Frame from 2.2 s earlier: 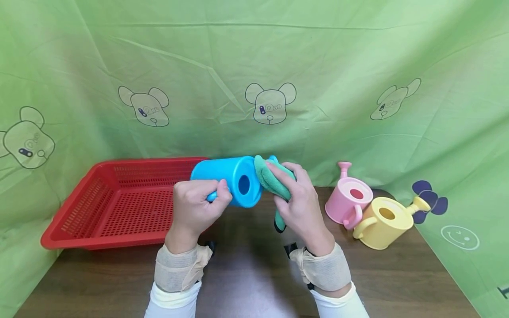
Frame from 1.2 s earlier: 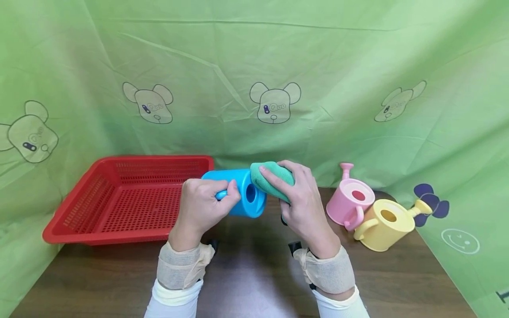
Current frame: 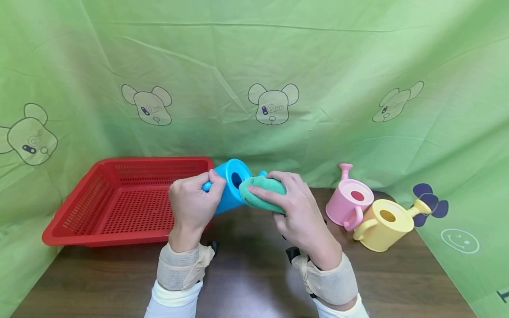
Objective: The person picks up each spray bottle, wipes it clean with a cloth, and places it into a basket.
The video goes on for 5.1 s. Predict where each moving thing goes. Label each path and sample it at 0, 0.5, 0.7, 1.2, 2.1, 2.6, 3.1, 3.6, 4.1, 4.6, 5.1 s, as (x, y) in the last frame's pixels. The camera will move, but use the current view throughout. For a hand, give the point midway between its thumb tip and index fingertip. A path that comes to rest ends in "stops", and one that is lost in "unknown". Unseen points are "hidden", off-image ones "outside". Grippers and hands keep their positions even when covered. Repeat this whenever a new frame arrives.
blue watering can: (229, 187) (238, 192) (238, 192) (234, 200) (250, 236) (262, 245) (276, 253) (284, 258) (245, 231) (175, 169) (166, 180)
green cloth: (262, 193) (265, 191) (271, 186) (306, 178) (286, 194) (298, 202) (300, 207) (284, 200) (303, 190) (318, 183) (313, 184)
left hand: (214, 187) (230, 193) (227, 195) (203, 198) (216, 212) (232, 216) (248, 227) (257, 231) (207, 208) (135, 174) (140, 172)
right hand: (270, 198) (271, 194) (277, 189) (312, 180) (293, 197) (308, 208) (312, 212) (292, 205) (311, 195) (325, 187) (321, 188)

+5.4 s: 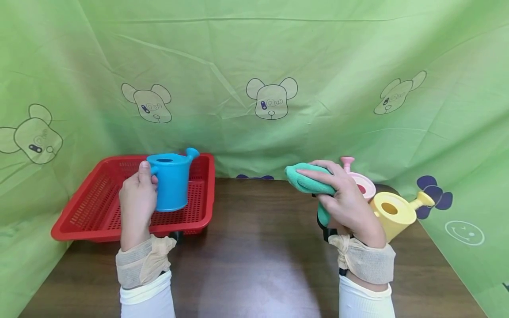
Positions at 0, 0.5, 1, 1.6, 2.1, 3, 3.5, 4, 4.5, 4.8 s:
blue watering can: (169, 182) (177, 189) (185, 197) (190, 195) (189, 198) (184, 196) stops
green cloth: (310, 179) (309, 180) (310, 181) (309, 181) (309, 182) (308, 183) (308, 183) (316, 176) (389, 170) (422, 173)
left hand: (153, 173) (169, 180) (183, 187) (191, 188) (190, 201) (181, 215) (177, 213) (182, 164) (259, 174) (314, 196)

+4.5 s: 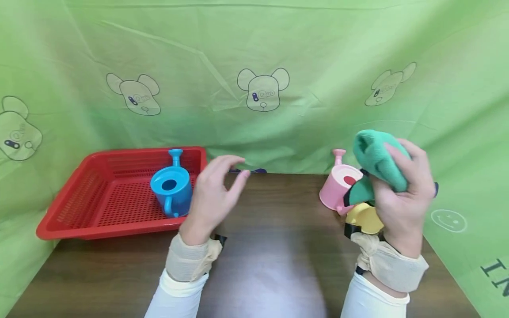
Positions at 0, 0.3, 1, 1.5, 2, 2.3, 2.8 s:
pink watering can: (339, 188) (339, 188) (346, 183) (347, 183) (335, 185) (326, 183) (296, 160)
green cloth: (379, 163) (411, 166) (429, 168) (426, 166) (420, 167) (417, 168) (396, 154)
left hand: (251, 168) (306, 189) (363, 207) (351, 199) (324, 182) (310, 176) (264, 160)
right hand: (385, 156) (419, 161) (434, 162) (433, 159) (425, 160) (424, 160) (395, 150)

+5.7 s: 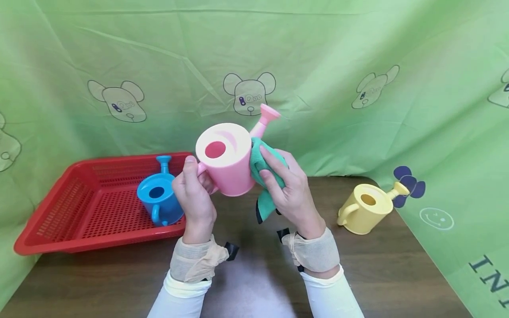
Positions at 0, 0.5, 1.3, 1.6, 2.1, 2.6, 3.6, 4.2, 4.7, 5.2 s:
pink watering can: (227, 159) (227, 159) (228, 162) (221, 158) (214, 156) (208, 154) (212, 154) (218, 157) (226, 158) (225, 158)
green cloth: (267, 169) (269, 172) (270, 172) (265, 174) (263, 176) (261, 178) (259, 178) (262, 178) (267, 175) (266, 175)
left hand: (204, 171) (202, 171) (201, 171) (194, 171) (189, 172) (182, 171) (190, 173) (196, 175) (205, 176) (204, 176)
right hand: (264, 162) (261, 171) (263, 169) (259, 173) (257, 176) (256, 176) (254, 179) (256, 178) (260, 174) (258, 174)

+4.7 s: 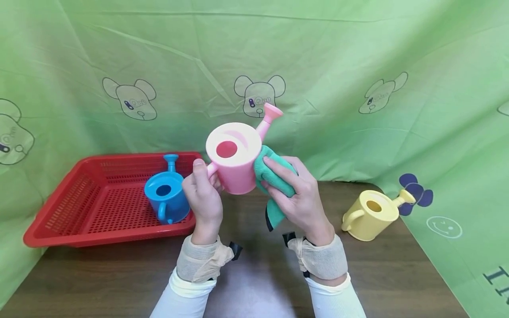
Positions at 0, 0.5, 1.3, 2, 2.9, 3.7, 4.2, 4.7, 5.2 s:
pink watering can: (235, 157) (234, 157) (226, 153) (215, 148) (227, 149) (203, 144) (218, 146) (228, 147) (220, 143)
green cloth: (275, 175) (274, 174) (264, 177) (259, 178) (261, 172) (247, 180) (249, 179) (254, 177) (242, 183)
left hand: (214, 174) (213, 174) (206, 172) (194, 173) (211, 171) (186, 171) (208, 166) (224, 167) (221, 167)
right hand: (268, 174) (266, 173) (259, 178) (254, 180) (255, 171) (242, 181) (244, 179) (248, 175) (237, 183)

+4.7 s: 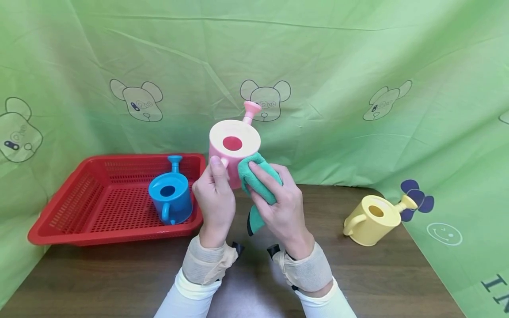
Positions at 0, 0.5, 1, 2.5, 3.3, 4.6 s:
pink watering can: (234, 150) (227, 146) (215, 142) (224, 160) (240, 163) (228, 163)
green cloth: (259, 180) (247, 186) (241, 190) (271, 182) (286, 176) (301, 171)
left hand: (230, 169) (226, 170) (210, 169) (193, 172) (213, 179) (196, 181)
right hand: (253, 178) (242, 186) (236, 191) (265, 176) (284, 164) (309, 158)

